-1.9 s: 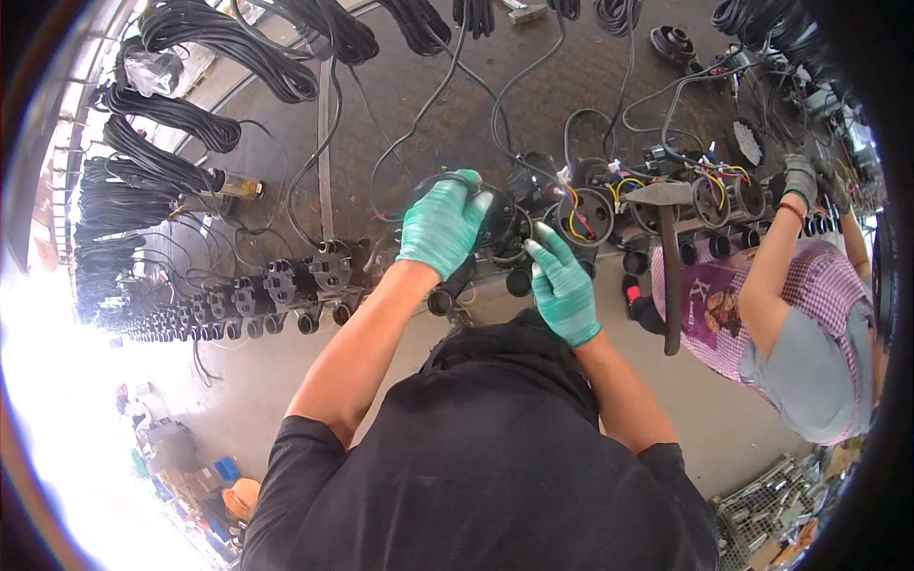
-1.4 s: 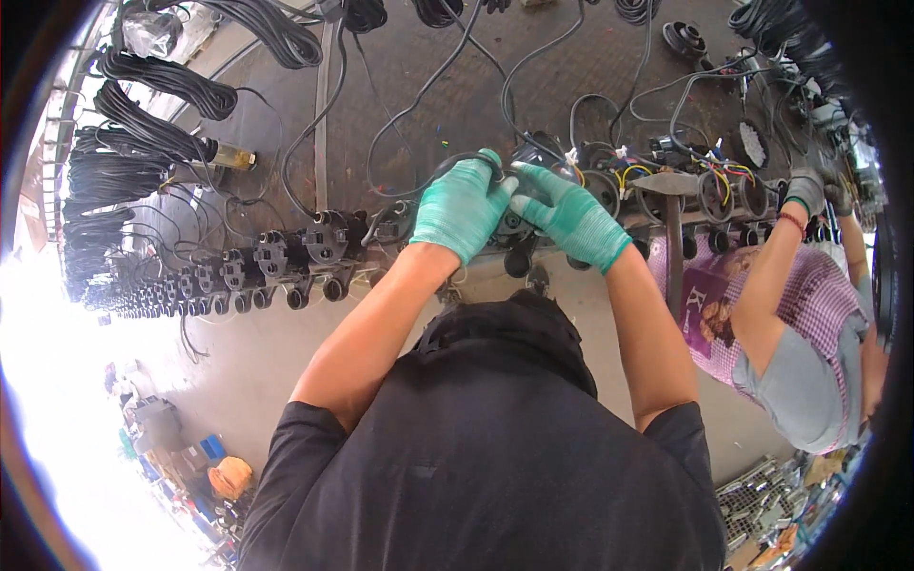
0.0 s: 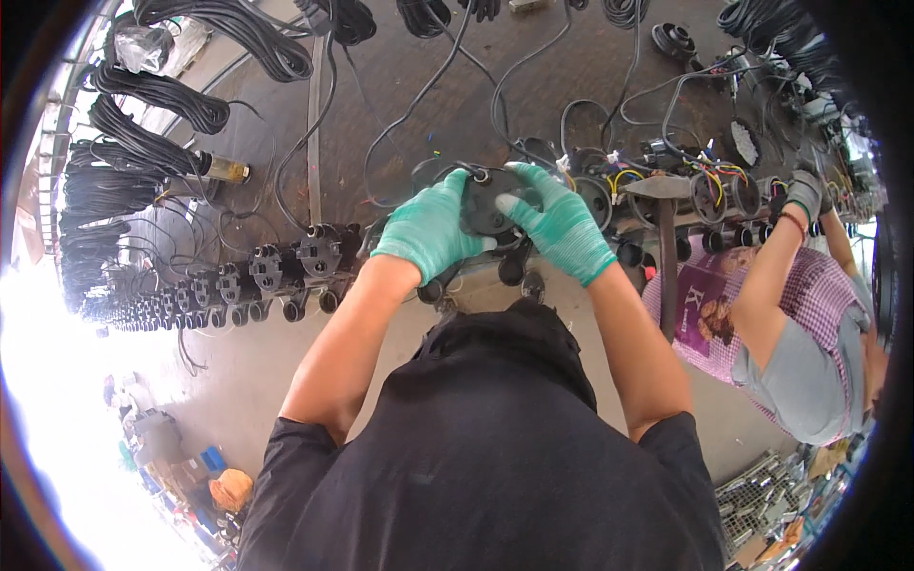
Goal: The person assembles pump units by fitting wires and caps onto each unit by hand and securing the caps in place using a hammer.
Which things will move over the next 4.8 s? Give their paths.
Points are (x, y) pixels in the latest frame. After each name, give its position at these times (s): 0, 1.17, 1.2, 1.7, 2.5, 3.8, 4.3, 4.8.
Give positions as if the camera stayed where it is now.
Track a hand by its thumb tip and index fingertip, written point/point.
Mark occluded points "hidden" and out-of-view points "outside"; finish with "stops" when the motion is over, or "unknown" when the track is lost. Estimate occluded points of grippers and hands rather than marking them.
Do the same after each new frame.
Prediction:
black pump cap with power cord: (490, 201) (507, 210) (506, 213) (513, 198) (506, 209) (505, 218) (500, 200) (496, 213)
left hand: (482, 246)/(464, 183) (508, 194)/(489, 190) (506, 196)/(489, 190) (510, 178)/(500, 181) (499, 185)/(494, 188) (496, 199)/(489, 200) (498, 177)/(489, 180) (500, 189)/(488, 190)
right hand: (501, 202)/(515, 167) (505, 228)/(514, 193) (506, 230)/(515, 193) (514, 214)/(513, 190) (506, 223)/(512, 187) (503, 236)/(508, 198) (530, 176)/(536, 166) (656, 235)/(685, 206)

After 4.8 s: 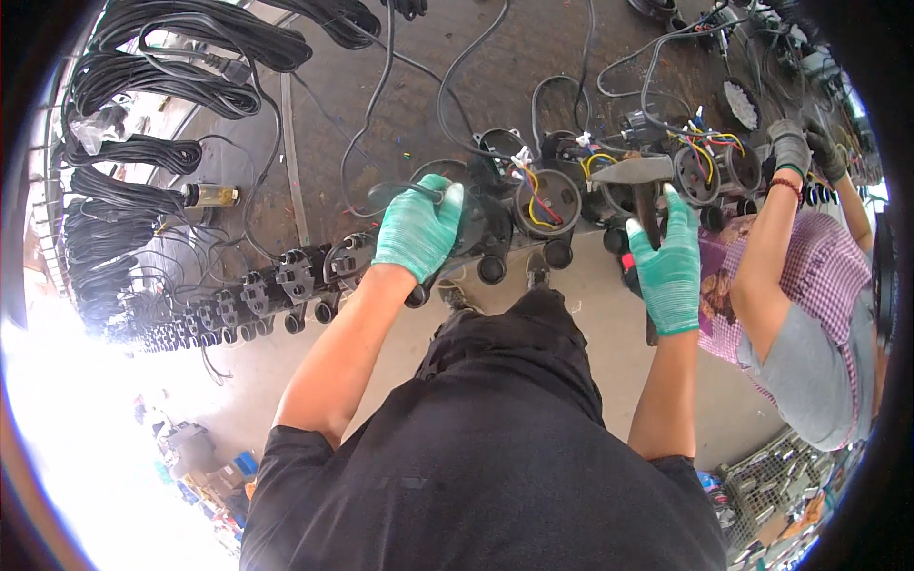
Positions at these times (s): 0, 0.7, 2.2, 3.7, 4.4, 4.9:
steel-headed hammer with dark handle: (646, 208) (595, 259) (524, 227) (546, 229) (432, 272) (468, 237)
black pump cap with power cord: (460, 217) (464, 217) (486, 197) (486, 215) (482, 220) (471, 219)
left hand: (459, 193)/(450, 193) (455, 187)/(448, 193) (486, 181)/(471, 183) (512, 243)/(466, 186) (514, 248)/(467, 188) (501, 246)/(463, 186)
right hand: (638, 223)/(670, 188) (589, 293)/(587, 270) (532, 256)/(555, 232) (543, 262)/(573, 232) (439, 296)/(427, 251) (485, 269)/(511, 246)

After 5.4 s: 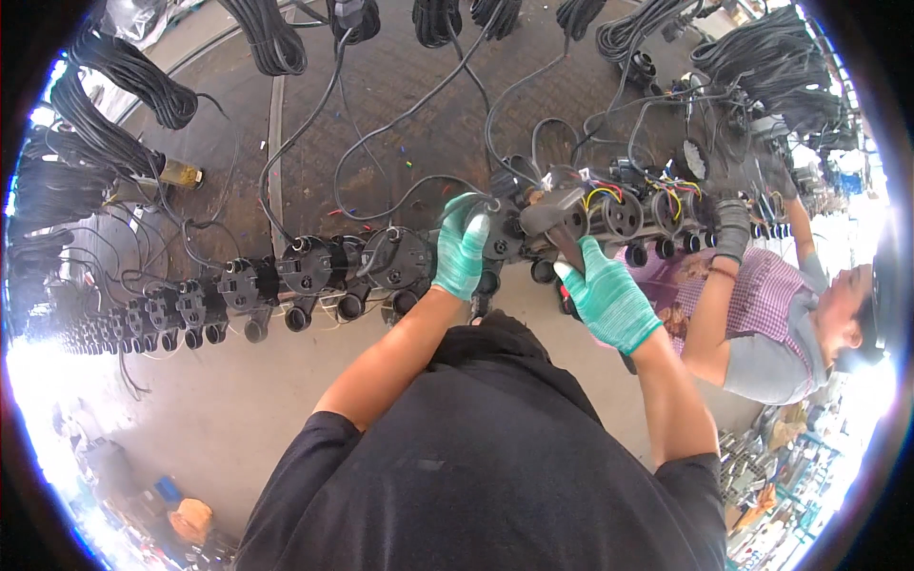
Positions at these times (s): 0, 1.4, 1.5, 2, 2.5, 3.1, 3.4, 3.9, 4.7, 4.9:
steel-headed hammer with dark handle: (567, 243) (625, 290) (618, 300) (617, 319) (625, 255) (636, 232) (653, 233) stops
black pump cap with power cord: (496, 231) (472, 177) (449, 159) (420, 132) (481, 222) (478, 221) (475, 220) (473, 219) (520, 245) (520, 245)
steel cylindrical pump body: (488, 271) (489, 232) (470, 219) (448, 193) (484, 252) (479, 258) (477, 259) (476, 259) (499, 275) (499, 275)
black pump cap with power cord: (516, 178) (516, 178) (516, 178) (516, 178) (516, 178) (516, 178) (516, 178) (516, 178) (561, 159) (566, 166)
left hand: (487, 214)/(483, 199) (473, 141)/(448, 160) (447, 115)/(412, 135) (414, 108)/(401, 129) (482, 196)/(468, 201) (489, 190)/(470, 203) (489, 192)/(473, 197) (487, 191)/(473, 197) (512, 136)/(496, 137) (550, 133)/(553, 146)
right hand: (560, 274)/(581, 246) (603, 302)/(604, 305) (596, 313)/(597, 310) (598, 331)/(601, 318) (611, 275)/(627, 260) (619, 245)/(644, 226) (532, 182)/(542, 166) (527, 137)/(526, 121) (582, 150)/(578, 131) (588, 169)/(587, 147)

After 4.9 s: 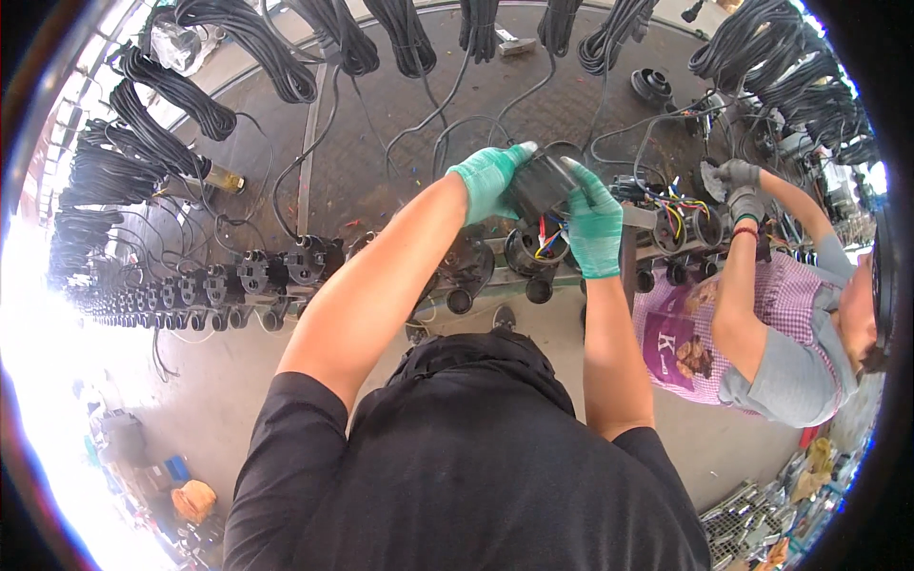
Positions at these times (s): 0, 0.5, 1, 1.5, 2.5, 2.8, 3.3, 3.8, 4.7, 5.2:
black pump cap with power cord: (543, 180) (542, 193) (542, 220) (539, 220) (548, 227) stops
left hand: (532, 150)/(539, 163) (531, 155)/(523, 166) (548, 184)/(534, 173) (548, 187)/(531, 173) (562, 208)/(542, 191) (559, 206)/(538, 203) (566, 200)/(542, 210) (561, 203)/(536, 214) (558, 208)/(536, 212) (551, 213)/(536, 213)
right hand: (568, 183)/(568, 161) (537, 235)/(553, 215) (546, 222)/(551, 201) (538, 248)/(558, 219) (561, 236)/(569, 212) (558, 234)/(562, 210) (558, 231)/(560, 211) (553, 237)/(559, 214) (565, 240)/(568, 222) (608, 286)/(629, 264)

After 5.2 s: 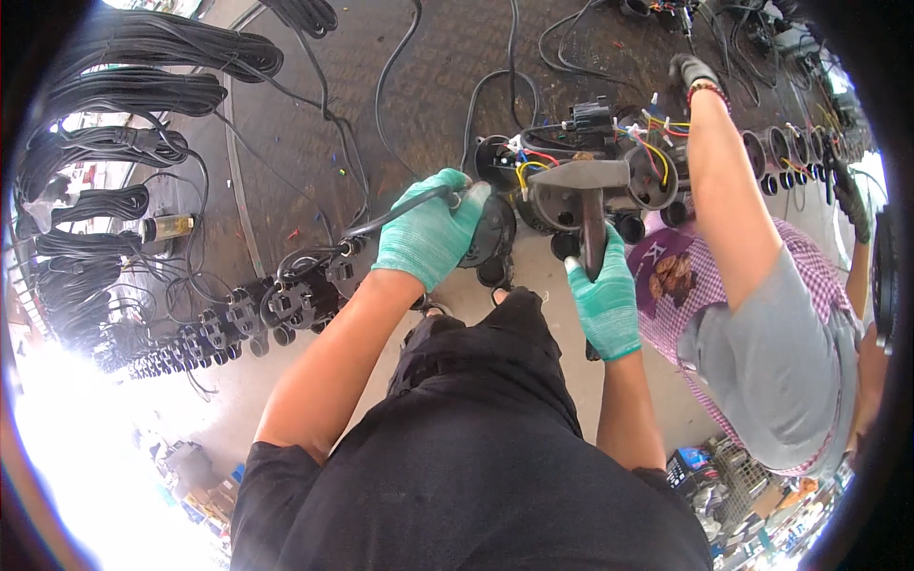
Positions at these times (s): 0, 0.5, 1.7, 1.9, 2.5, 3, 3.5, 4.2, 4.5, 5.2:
steel-headed hammer with dark handle: (591, 217) (599, 277) (558, 236) (562, 233) (569, 232) (509, 227) (581, 221) (590, 209) (570, 226) (490, 236)
black pump cap with power cord: (476, 221) (483, 213) (488, 200) (478, 206) (490, 209) (485, 213) (487, 214) (489, 215) (496, 218) (494, 209)
left hand: (481, 188)/(466, 187) (502, 176)/(479, 180) (501, 173)/(485, 178) (505, 215)/(468, 171) (519, 235)/(469, 179) (518, 242)/(463, 181) (494, 218)/(473, 180) (469, 192)/(468, 171) (473, 196)/(474, 176) (521, 234)/(470, 174)
right hand: (576, 257)/(602, 223) (578, 312)/(577, 282) (556, 274)/(579, 249) (559, 270)/(586, 240) (566, 273)/(587, 261) (512, 284)/(533, 236) (565, 264)/(593, 239) (585, 249)/(612, 213) (573, 270)/(601, 239) (487, 283)/(514, 243)

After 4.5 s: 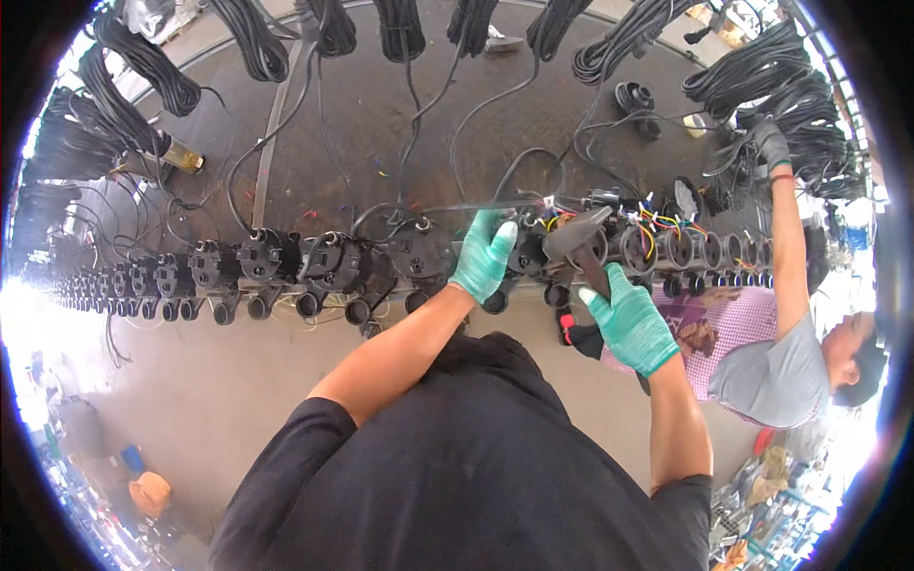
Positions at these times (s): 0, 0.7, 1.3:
steel-headed hammer with dark handle: (588, 261) (579, 231) (557, 252)
left hand: (515, 223)/(514, 209) (543, 263)/(515, 206) (538, 261)/(517, 212)
right hand: (584, 295)/(603, 279) (559, 267)/(577, 246) (556, 281)/(573, 268)

